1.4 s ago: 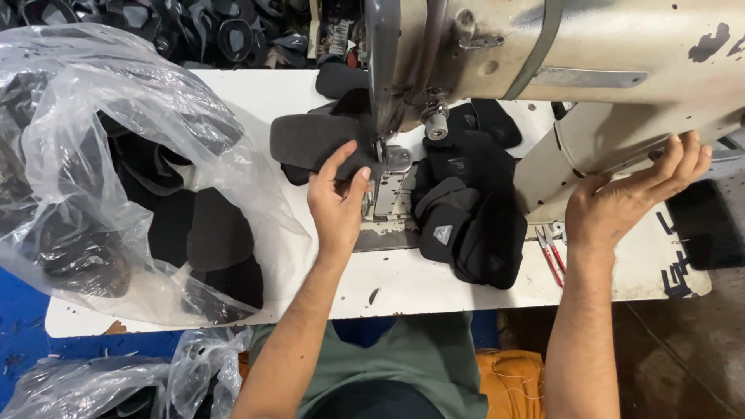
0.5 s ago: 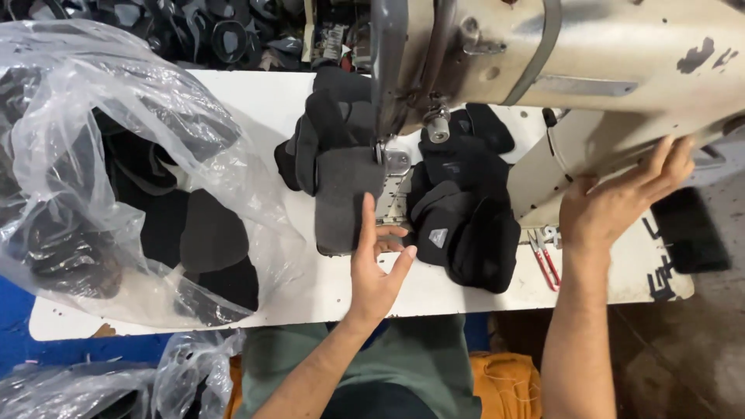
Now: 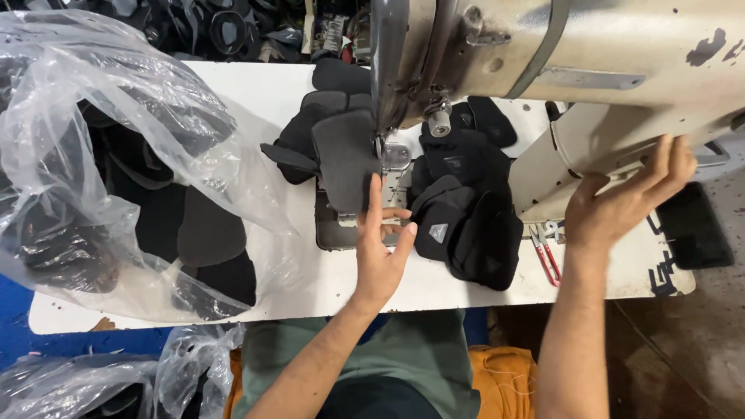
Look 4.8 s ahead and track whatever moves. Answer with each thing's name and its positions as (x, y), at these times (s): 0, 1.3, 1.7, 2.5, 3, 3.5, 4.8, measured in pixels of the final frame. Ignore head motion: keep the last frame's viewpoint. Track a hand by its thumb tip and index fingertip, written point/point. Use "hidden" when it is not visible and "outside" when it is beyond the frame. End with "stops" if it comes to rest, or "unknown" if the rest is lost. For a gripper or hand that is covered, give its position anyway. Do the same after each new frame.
grey fabric shoe tongue piece: (347, 161) (346, 131) (346, 131) (346, 131) (346, 131) (346, 131) hidden
grey fabric shoe tongue piece: (209, 227) (209, 227) (192, 218) (373, 237) (379, 237) (350, 201) (345, 136)
black shoe tongue piece with logo: (488, 242) (453, 242) (381, 249) hidden hidden hidden hidden
left hand: (412, 228)/(374, 179) (289, 253)/(282, 236) (226, 231)/(169, 215) (369, 266)/(369, 250) (373, 267)/(374, 251) (358, 242)/(354, 205) (344, 182)/(349, 147)
right hand: (595, 169)/(653, 139) (469, 249)/(482, 238) (397, 253)/(402, 243) (398, 263)/(395, 241) (395, 265)/(396, 244) (385, 227)/(382, 200) (594, 181)/(648, 148)

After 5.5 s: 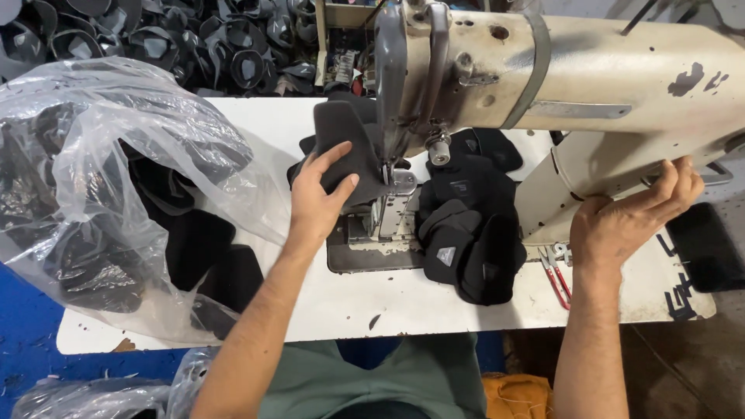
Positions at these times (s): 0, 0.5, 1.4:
grey fabric shoe tongue piece: (349, 154) (335, 197) (332, 175)
left hand: (354, 180)/(348, 146) (359, 226)/(347, 196) (371, 197)/(355, 170)
right hand: (609, 218)/(661, 170) (604, 195)/(663, 173) (609, 219)/(657, 169)

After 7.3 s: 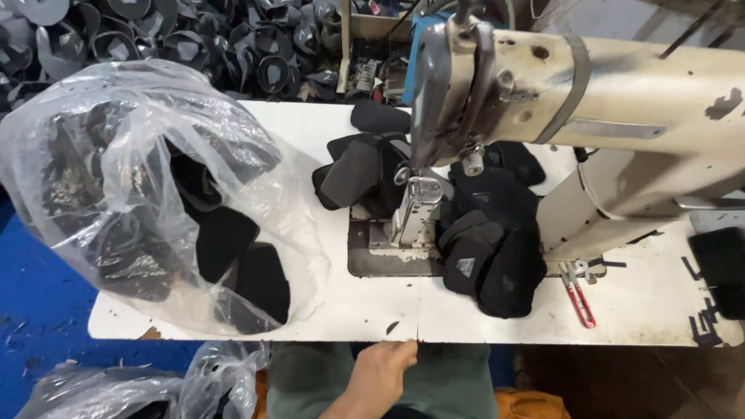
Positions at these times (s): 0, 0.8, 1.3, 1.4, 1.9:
red-handled thread snips: (577, 297) (577, 297) (577, 297) (577, 297) (571, 272)
left hand: (409, 357)/(407, 356) (395, 252)/(421, 231) (406, 324)/(410, 326) (401, 315)/(404, 317) (401, 306)/(400, 301)
right hand: (717, 9)/(648, 28) (449, 324)/(437, 330) (476, 393)/(474, 406) (470, 374)/(457, 372) (569, 282)/(577, 274)

